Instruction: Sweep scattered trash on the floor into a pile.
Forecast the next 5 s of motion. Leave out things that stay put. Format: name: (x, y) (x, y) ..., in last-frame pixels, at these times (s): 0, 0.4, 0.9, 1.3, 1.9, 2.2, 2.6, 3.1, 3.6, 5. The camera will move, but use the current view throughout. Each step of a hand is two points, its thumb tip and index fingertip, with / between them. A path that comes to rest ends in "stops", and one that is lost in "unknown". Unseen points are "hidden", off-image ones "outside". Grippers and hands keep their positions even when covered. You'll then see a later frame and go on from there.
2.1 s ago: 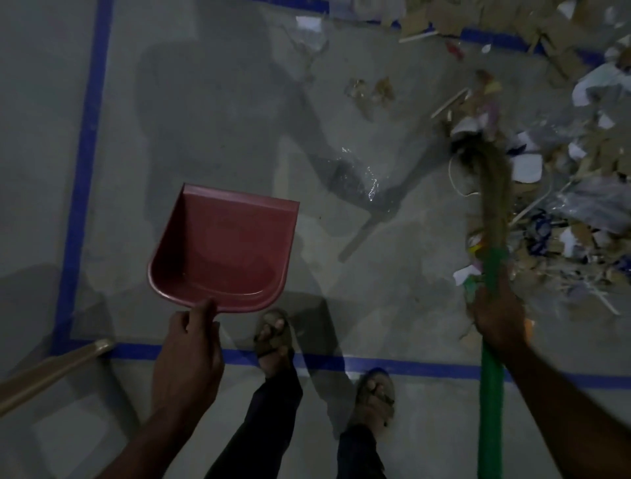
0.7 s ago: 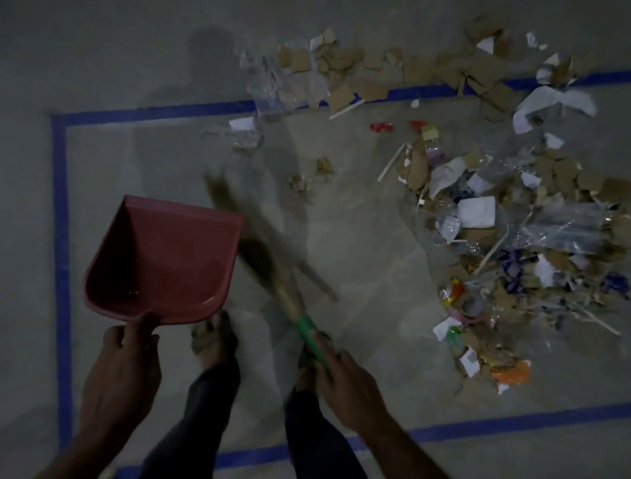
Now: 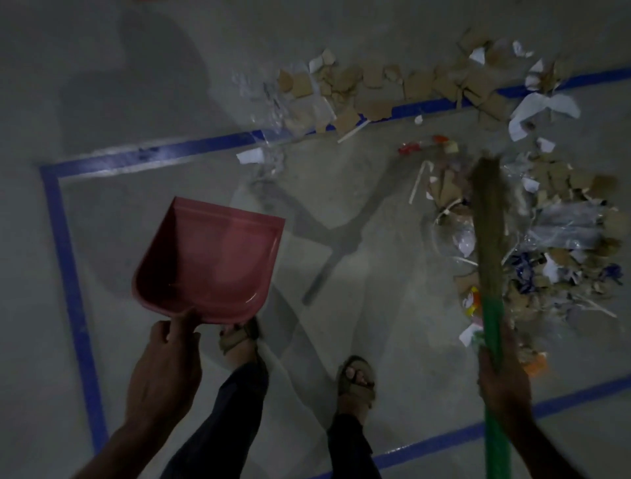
red plastic dustpan: (212, 263) (112, 235) (149, 184) (231, 100) (200, 64) (231, 65) (221, 22) outside outside outside
grass broom with green handle: (491, 296) (275, 277) (335, 210) (465, 219) (265, 119) (334, 155) (413, 173) (297, 155) (416, 154) (459, 108)
pile of cardboard, paper and plastic scraps: (537, 237) (495, 226) (495, 226) (530, 194) (487, 187) (487, 187) (481, 152) (495, 111) (514, 91) (555, 41)
left hand: (196, 341)/(198, 316) (92, 329)/(94, 293) (121, 257)/(133, 223) (201, 159)/(210, 136) (164, 109)/(178, 94) (187, 104)/(200, 86) (176, 60)/(190, 44) (151, 17)/(174, 2) (214, 8)/outside outside
right hand: (478, 349)/(495, 326) (299, 334)/(295, 295) (326, 231)/(343, 216) (444, 247)/(466, 237) (271, 157)/(276, 129) (327, 174)/(345, 159) (391, 191)/(404, 198) (285, 179)/(299, 185) (387, 176)/(414, 164) (425, 117)/(460, 113)

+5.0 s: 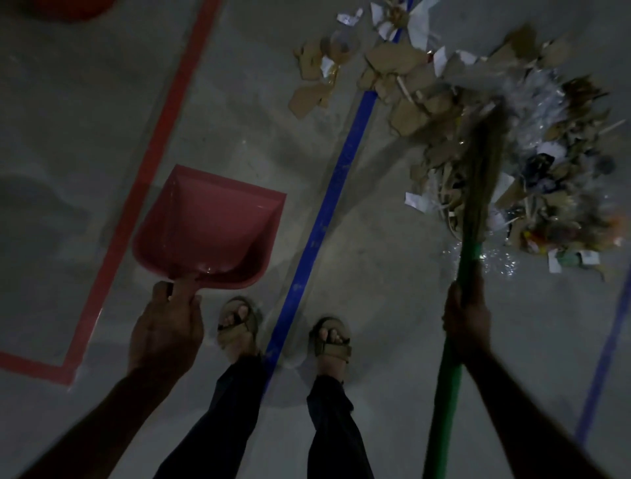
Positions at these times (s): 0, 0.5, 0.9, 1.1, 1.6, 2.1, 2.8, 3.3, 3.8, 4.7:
red plastic dustpan: (210, 230) (164, 227) (124, 225) (102, 223) (184, 154) (291, 88) (337, 44) outside outside outside
grass broom with green handle: (470, 252) (370, 257) (293, 260) (255, 262) (313, 164) (491, 144) (482, 222) (540, 144) (380, 47) (399, 32)
pile of cardboard, paper and plastic scraps: (518, 158) (502, 145) (496, 139) (496, 139) (496, 139) (541, 111) (560, 112) (564, 75) (531, 141) (531, 141)

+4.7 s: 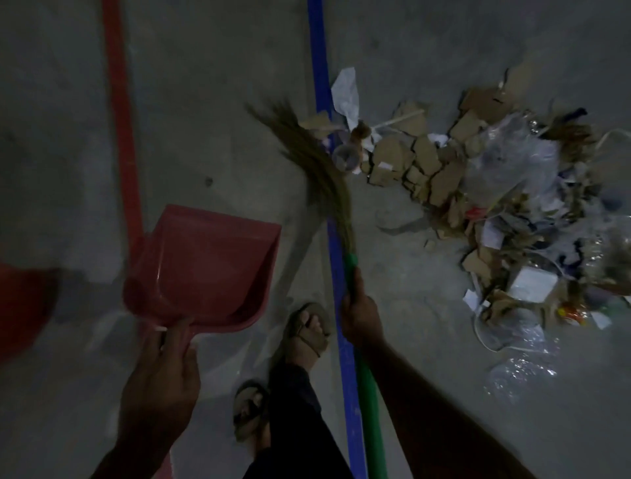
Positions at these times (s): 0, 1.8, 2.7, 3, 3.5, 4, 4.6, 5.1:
red plastic dustpan: (204, 271) outside outside outside outside outside outside outside
grass broom with green handle: (350, 259) (202, 219) (545, 135) (409, 192) (505, 155) outside (511, 66) (569, 55)
pile of cardboard, paper and plastic scraps: (527, 212) (527, 212) (572, 139) (610, 99) (594, 82) outside outside outside
left hand: (188, 350)/(188, 323) outside (223, 26)/(227, 30) outside outside outside outside outside
right hand: (346, 291)/(361, 266) (226, 272)/(235, 264) (516, 166)/(550, 150) (400, 257)/(439, 213) (466, 206)/(512, 176) outside (484, 68)/(509, 82) (525, 56)/(560, 67)

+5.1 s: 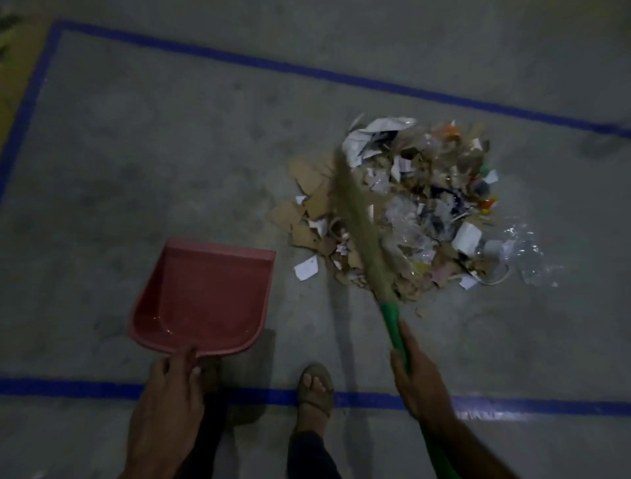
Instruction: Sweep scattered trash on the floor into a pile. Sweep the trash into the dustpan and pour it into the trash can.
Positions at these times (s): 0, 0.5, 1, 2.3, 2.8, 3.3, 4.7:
red plastic dustpan: (205, 298) (198, 236) (206, 219) (345, 208) (350, 197) (347, 202) (372, 203)
grass broom with green handle: (386, 301) (387, 297) (417, 290) (465, 263) (448, 244) (408, 254) (426, 273)
pile of cardboard, paper and plastic scraps: (399, 207) (399, 185) (391, 179) (434, 195) (434, 195) (433, 195) (393, 195)
left hand: (196, 376)/(193, 347) (150, 294)/(164, 273) (155, 279)/(172, 259) (315, 217)/(319, 205) (325, 198)/(328, 193) (324, 204)/(330, 196) (349, 226)/(361, 215)
right hand: (392, 352)/(401, 318) (384, 339)/(396, 316) (404, 331)/(427, 310) (460, 310)/(480, 292) (448, 285)/(461, 267) (417, 299)/(427, 274) (420, 343)/(448, 310)

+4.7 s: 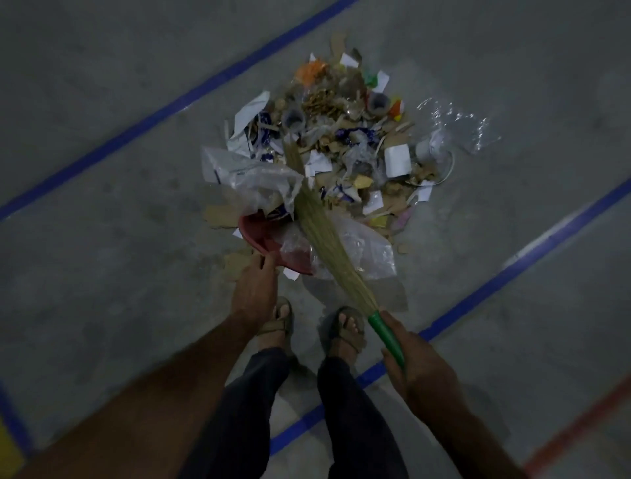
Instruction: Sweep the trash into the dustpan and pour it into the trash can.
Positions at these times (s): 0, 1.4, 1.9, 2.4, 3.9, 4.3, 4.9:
red plastic dustpan: (276, 242) outside outside outside outside outside outside
grass broom with green handle: (353, 284) hidden hidden hidden hidden outside hidden
left hand: (272, 278)/(276, 259) outside outside outside outside outside outside

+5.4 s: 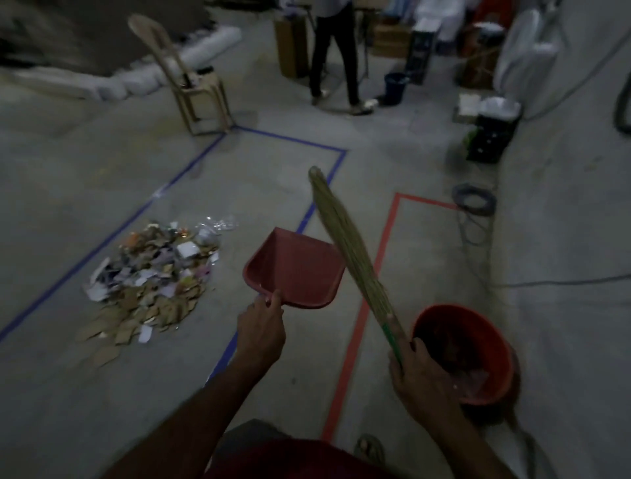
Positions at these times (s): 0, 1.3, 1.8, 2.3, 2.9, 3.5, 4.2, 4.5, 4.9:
red plastic dustpan: (294, 269) (56, 301) (81, 263) (107, 270) (146, 278) (149, 278) (125, 269) (100, 246) (66, 218)
grass broom with green handle: (371, 288) (137, 240) (139, 215) (145, 232) (172, 254) (173, 258) (152, 252) (133, 232) (105, 205)
pile of cardboard, paper and plastic scraps: (153, 281) (153, 281) (153, 281) (153, 281) (131, 251) (133, 251) (110, 224) stops
left hand: (278, 311)/(277, 294) (51, 340)/(48, 332) (73, 290)/(71, 283) (100, 286)/(100, 283) (138, 290)/(139, 289) (146, 286)/(146, 287) (126, 285)/(123, 276) (105, 262)/(96, 251) (72, 242)/(67, 230)
right hand: (391, 359)/(397, 316) (159, 260)/(168, 245) (159, 227)/(158, 215) (163, 241)/(157, 229) (194, 252)/(184, 249) (193, 256)/(185, 252) (182, 250)/(171, 244) (170, 231)/(155, 221) (161, 209)/(142, 196)

